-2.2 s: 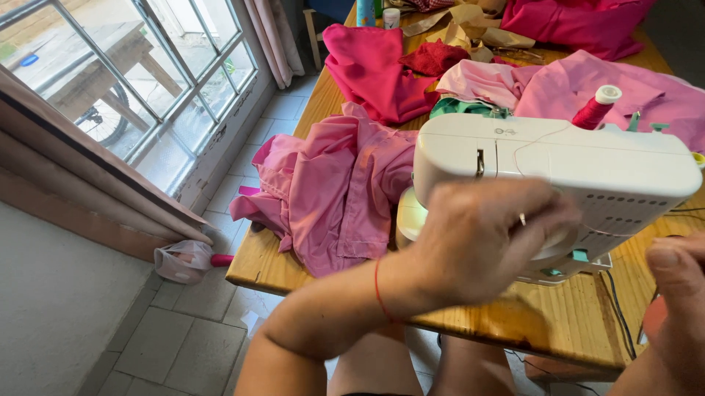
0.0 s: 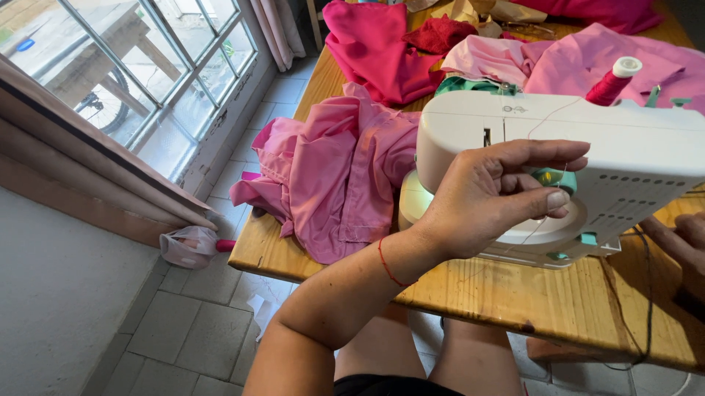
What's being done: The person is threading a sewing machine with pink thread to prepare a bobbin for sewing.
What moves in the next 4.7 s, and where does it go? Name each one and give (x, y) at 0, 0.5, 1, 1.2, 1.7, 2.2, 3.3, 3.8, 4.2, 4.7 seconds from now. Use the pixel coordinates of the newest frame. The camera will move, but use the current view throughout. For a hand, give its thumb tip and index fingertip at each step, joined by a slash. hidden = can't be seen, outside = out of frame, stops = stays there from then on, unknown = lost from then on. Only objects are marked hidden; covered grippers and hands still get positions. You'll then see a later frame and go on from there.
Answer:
scissors with red and black handles: hidden hidden (641, 196) (618, 191) (617, 181) outside hidden hidden hidden hidden
pink thread strand: (563, 178) (563, 178) (572, 175) (572, 178) (545, 126) (548, 135) (502, 202) (471, 225) (474, 222) (446, 279)
left hand: (561, 203)/(578, 152) (564, 206)/(578, 151) (572, 205)/(589, 151) (573, 206)/(589, 151) (575, 211)/(591, 151) (579, 263)/(613, 197) (444, 204)/(439, 204) (449, 191)/(441, 195) (441, 221)/(449, 223) (456, 359)/(461, 367)

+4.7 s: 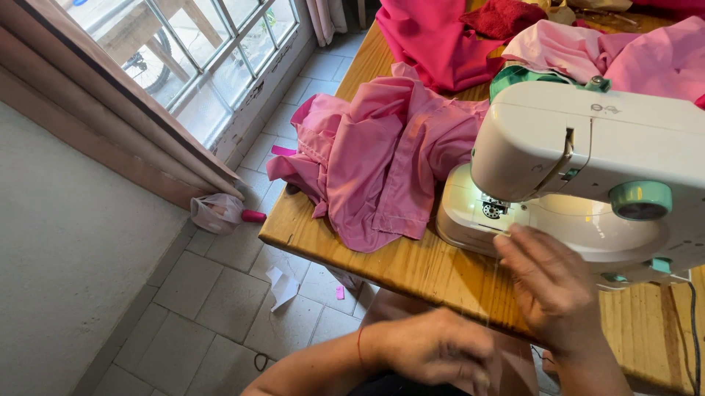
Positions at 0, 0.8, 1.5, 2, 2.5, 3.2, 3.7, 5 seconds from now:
pink thread strand: (485, 286) (485, 252) (470, 264) (458, 274) (587, 134) (564, 76) (590, 77) (606, 46)
left hand: (487, 372)/(490, 380) (470, 268)/(474, 261) (464, 309)/(448, 314) (428, 369)/(420, 375) (439, 373)/(440, 366) (542, 72)/(544, 74) (547, 80)/(563, 93) (578, 77)/(562, 61)
right hand: (514, 255)/(503, 240) (462, 349)/(450, 341) (428, 369)/(428, 370) (541, 351)/(536, 294) (690, 133)/(681, 116) (577, 85)/(582, 83) (607, 60)/(604, 58) (626, 28)/(619, 37)

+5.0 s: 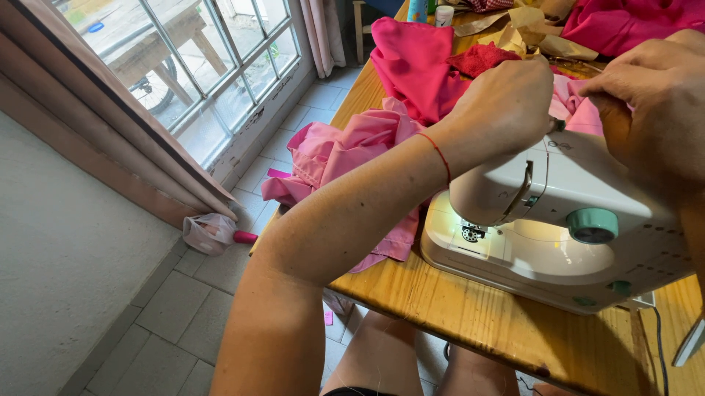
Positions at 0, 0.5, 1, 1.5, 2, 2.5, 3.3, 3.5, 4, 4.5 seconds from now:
pink thread strand: (567, 93) (572, 100) (569, 120) (560, 126) (557, 129) (558, 130) (564, 133) (549, 149) (486, 296) (476, 281)
left hand: (546, 118)/(532, 104) (518, 106)/(533, 118) (578, 137)/(525, 129) (535, 97)/(530, 109) (520, 110)/(523, 110) (520, 108)/(527, 109) (554, 130)/(540, 129) (541, 125)/(528, 122) (461, 286)/(420, 275) (475, 254)/(465, 265)
right hand: (583, 79)/(577, 86) (584, 86)/(578, 97) (580, 110)/(573, 115) (571, 123)/(575, 122) (585, 119)/(580, 130) (577, 116)/(577, 137) (574, 120)/(581, 123) (605, 96)/(603, 106) (522, 309)/(517, 305) (488, 300)/(484, 303)

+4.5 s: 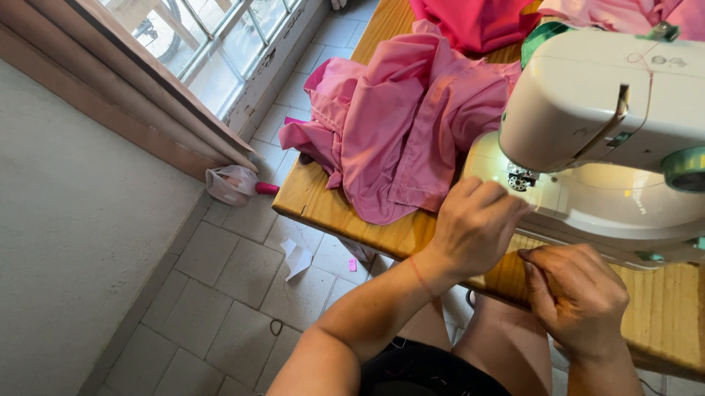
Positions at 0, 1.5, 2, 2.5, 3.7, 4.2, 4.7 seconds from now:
scissors with red and black handles: outside outside outside (642, 328) (579, 326) outside hidden
pink thread strand: (522, 236) (503, 235) (531, 264) (522, 275) (511, 287) (501, 240) (514, 233)
left hand: (525, 206)/(511, 218) (487, 260)/(491, 262) (520, 303)/(521, 302) (506, 321)/(513, 318) (499, 330)/(503, 314) (484, 289)/(472, 278) (503, 307)/(464, 281)
right hand: (536, 257)/(529, 259) outside unknown

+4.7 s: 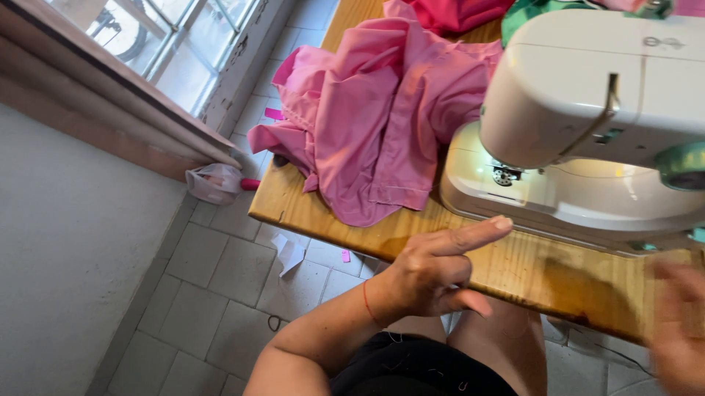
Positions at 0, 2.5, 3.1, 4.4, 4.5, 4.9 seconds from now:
pink thread strand: (498, 233) (471, 181) (500, 213) (514, 212) (512, 203) (499, 228)
left hand: (489, 315)/(449, 284) (458, 185)/(461, 187) (490, 219)/(478, 200) (501, 196)/(479, 187) (507, 184)/(482, 179) (491, 257)/(493, 261)

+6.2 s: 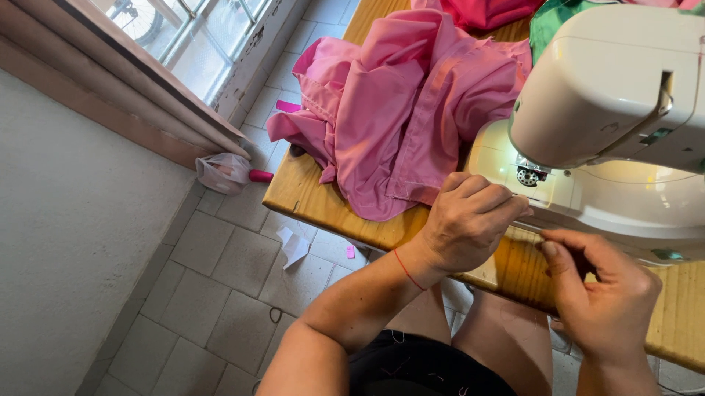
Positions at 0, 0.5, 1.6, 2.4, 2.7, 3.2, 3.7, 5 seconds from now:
pink thread strand: (534, 223) (512, 239) (552, 223) (547, 224) (552, 216) (550, 209) (555, 205) (554, 196)
left hand: (520, 199)/(522, 207) (510, 270)/(502, 270) (519, 217)/(535, 220) (531, 220)/(541, 211) (529, 216)/(534, 213) (539, 214)/(543, 210) (544, 208)/(543, 203) (539, 201)/(547, 193)
right hand: (552, 240)/(547, 232) (519, 231)/(516, 222) (571, 228)/(568, 227) (561, 224)/(558, 223) (570, 223)/(570, 219) (565, 213)/(560, 214) (570, 203)/(570, 207) (555, 227)/(561, 206)

